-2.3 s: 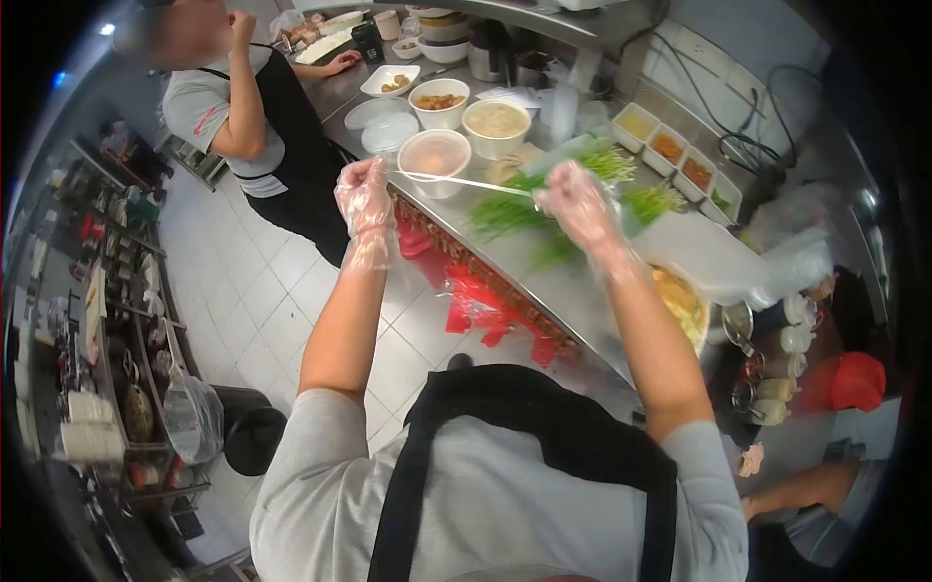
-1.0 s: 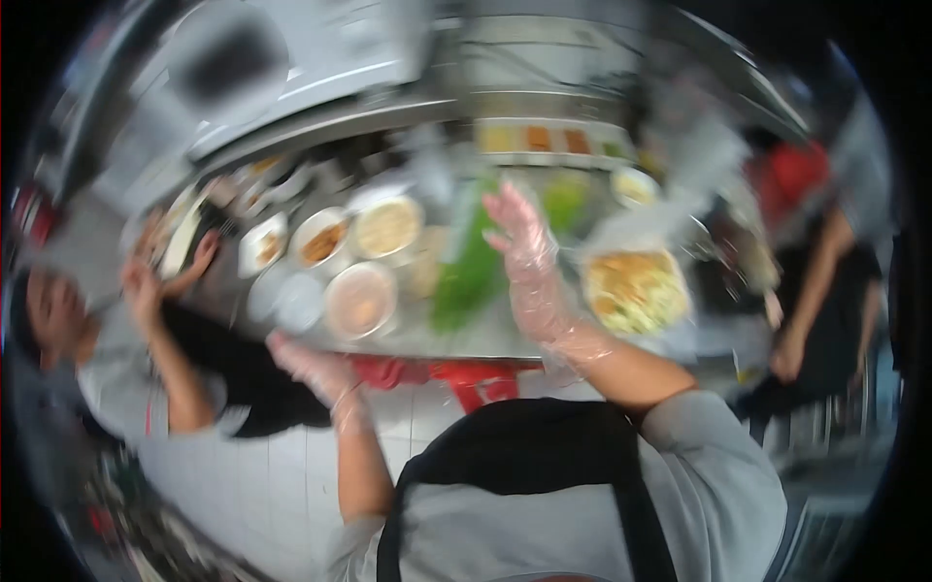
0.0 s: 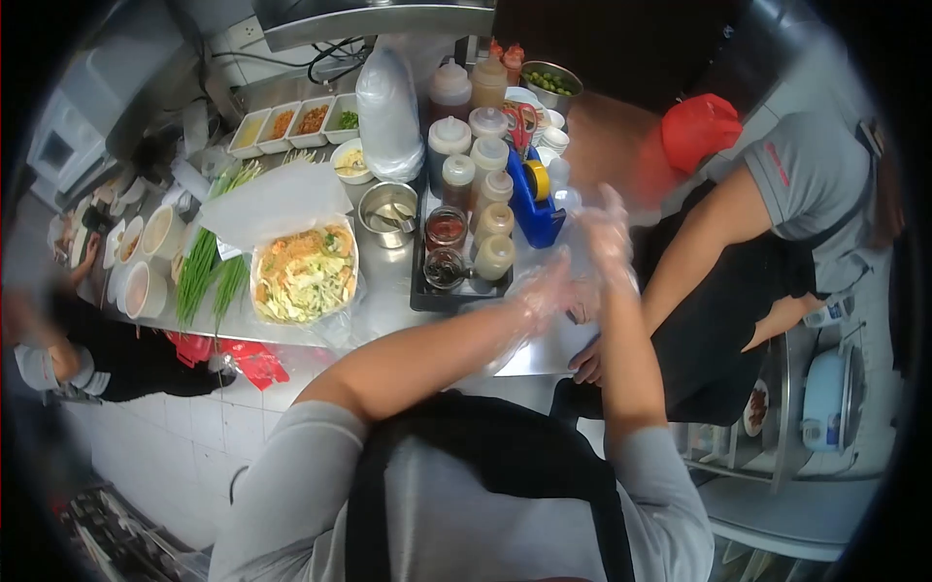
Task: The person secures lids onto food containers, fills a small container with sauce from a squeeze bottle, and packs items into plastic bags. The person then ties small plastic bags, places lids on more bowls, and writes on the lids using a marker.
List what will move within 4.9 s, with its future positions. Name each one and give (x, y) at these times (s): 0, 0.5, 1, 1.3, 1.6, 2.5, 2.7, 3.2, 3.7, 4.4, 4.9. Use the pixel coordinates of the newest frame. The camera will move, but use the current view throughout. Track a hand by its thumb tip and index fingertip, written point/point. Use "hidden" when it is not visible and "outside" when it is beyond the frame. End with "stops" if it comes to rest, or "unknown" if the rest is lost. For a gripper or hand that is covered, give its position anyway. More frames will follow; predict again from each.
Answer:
strip of clear tape: hidden hidden hidden hidden (112, 271) (162, 228) (158, 229) (154, 234) hidden hidden hidden
left hand: (566, 246)/(571, 265) (562, 222)/(547, 230) (576, 251)/(570, 258) (502, 281)/(493, 266) (101, 261)/(83, 266) (139, 245)/(142, 239) (136, 243)/(137, 236) (132, 254)/(133, 249) (146, 242)/(148, 235) (134, 223)/(155, 220) (149, 303)/(147, 267)
right hand: (578, 213)/(605, 188) (605, 367)/(628, 345) (555, 386)/(567, 363) (530, 389)/(531, 372) (207, 306)/(212, 270) (183, 216)/(193, 201) (178, 222)/(186, 206) (181, 212)/(185, 199) (178, 215)/(187, 201) (166, 204)/(178, 206) (169, 249)/(178, 234)

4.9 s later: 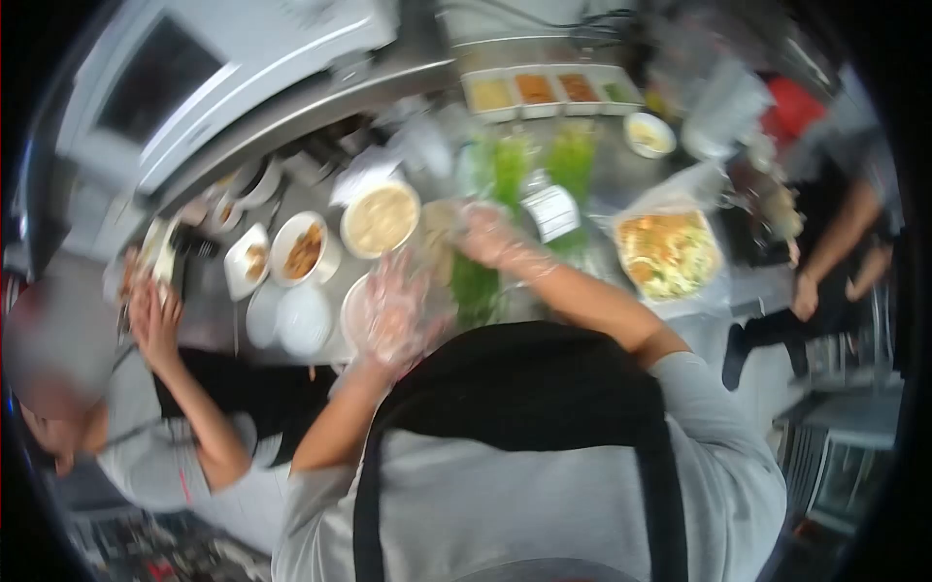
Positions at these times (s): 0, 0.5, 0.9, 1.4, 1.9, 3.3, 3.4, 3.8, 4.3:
black marker: hidden hidden hidden hidden hidden (665, 330) (576, 365) (393, 342) (380, 314)
left hand: (441, 321)/(427, 267) (410, 245)/(367, 199) (424, 222)/(423, 191) (425, 203)/(418, 191) (495, 223)/(483, 226) (673, 340)/(658, 300) (598, 372)/(573, 335) (402, 415)/(388, 386) (411, 398)/(394, 365)
right hand: (451, 236)/(455, 215) (447, 219)/(447, 218) (569, 344)/(543, 299) (870, 232)/(871, 226) (786, 140)/(783, 135) (758, 282)/(732, 308) (655, 320)/(621, 353) (364, 297)/(373, 310) (360, 317)/(369, 321)

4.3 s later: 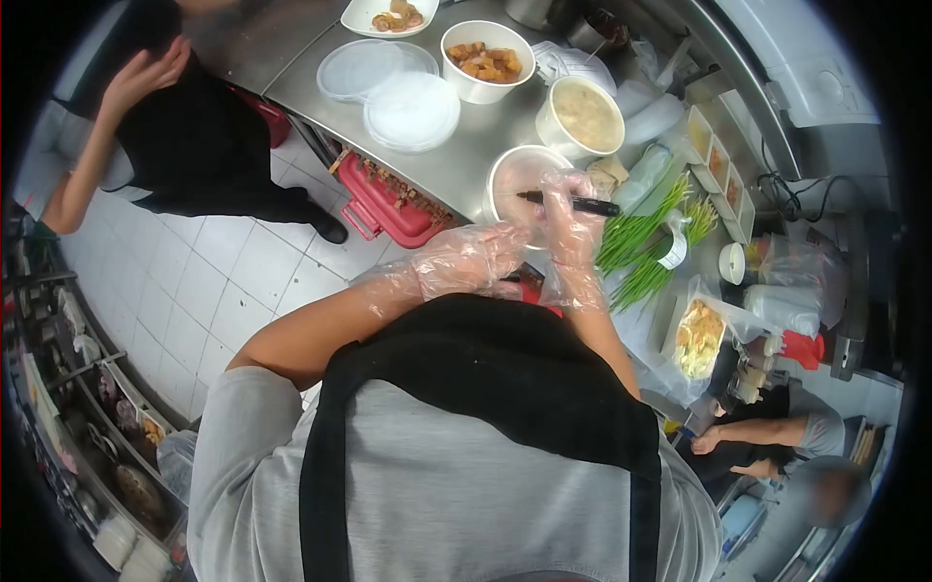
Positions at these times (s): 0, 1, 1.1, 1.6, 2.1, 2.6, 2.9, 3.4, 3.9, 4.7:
lidded paper bowl of pinkish food: (526, 191) (526, 191) (526, 191) (526, 191) (526, 191) (528, 202) (521, 208) (541, 165) (574, 127) (574, 127)
lidded paper bowl of cream-colored food: (582, 118) (582, 118) (582, 118) (582, 118) (582, 118) (582, 118) (583, 114) (660, 181) (585, 206) (531, 201)
black marker: (572, 202) (586, 205) (585, 203) (590, 203) (594, 204) (634, 180) (587, 170) (737, 208) (626, 268) (579, 208)
left hand: (508, 294)/(521, 250) (509, 291)/(519, 249) (509, 291)/(517, 250) (516, 291)/(507, 253) (509, 294)/(513, 250) (501, 286)/(504, 256) (487, 263)/(508, 260) (501, 203)/(527, 200) (557, 242)/(548, 230) (509, 289)/(510, 253)
right hand: (545, 183)/(549, 195) (560, 182)/(561, 191) (560, 184)/(562, 193) (568, 183)/(568, 192) (577, 181)/(576, 193) (610, 145)/(614, 143) (580, 146)/(585, 137) (697, 190)/(708, 181) (607, 235)/(608, 229) (565, 185)/(569, 195)

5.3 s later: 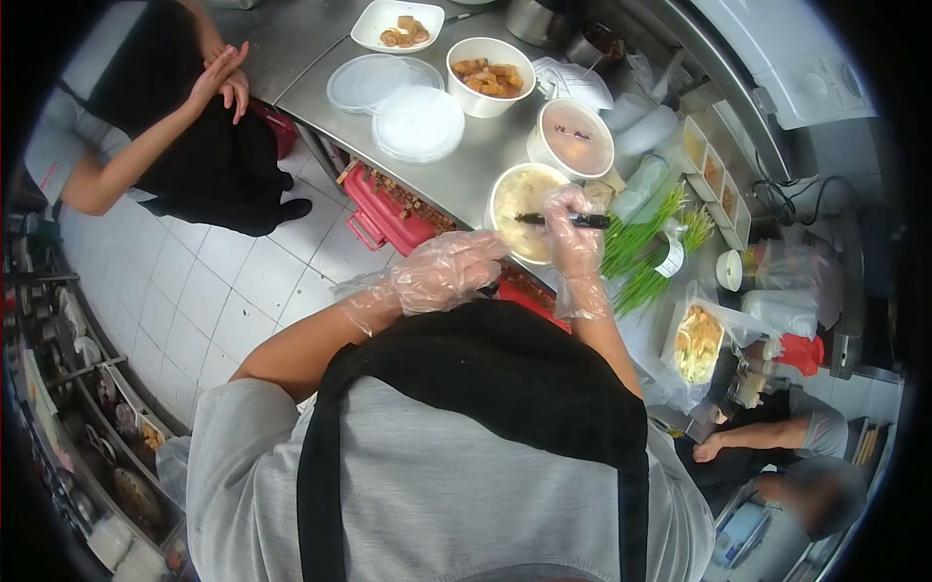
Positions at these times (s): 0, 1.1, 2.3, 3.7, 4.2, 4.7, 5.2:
black marker: (566, 220) (586, 218) (594, 217) (617, 215) (592, 238) (619, 300) (811, 457)
left hand: (477, 282)/(490, 270) (478, 282)/(490, 267) (467, 281)/(502, 269) (494, 282)/(513, 267) (526, 257)/(523, 238) (587, 302)/(587, 283) (730, 343)/(748, 272)
right hand: (547, 205)/(552, 212) (573, 200)/(573, 208) (582, 196)/(580, 206) (607, 194)/(605, 199) (589, 218)/(582, 226) (630, 317)/(636, 315) (810, 442)/(812, 443)

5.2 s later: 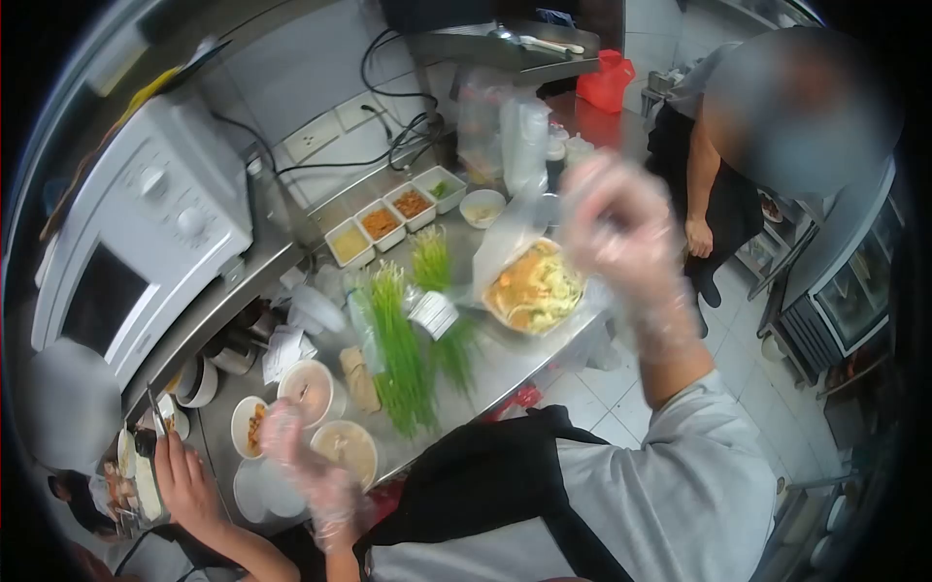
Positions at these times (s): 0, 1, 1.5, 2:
left hand: (350, 454)/(301, 414) (421, 290)/(379, 284) (415, 411)/(387, 413) (516, 132)/(491, 121)
right hand: (571, 241)/(581, 227) outside outside outside

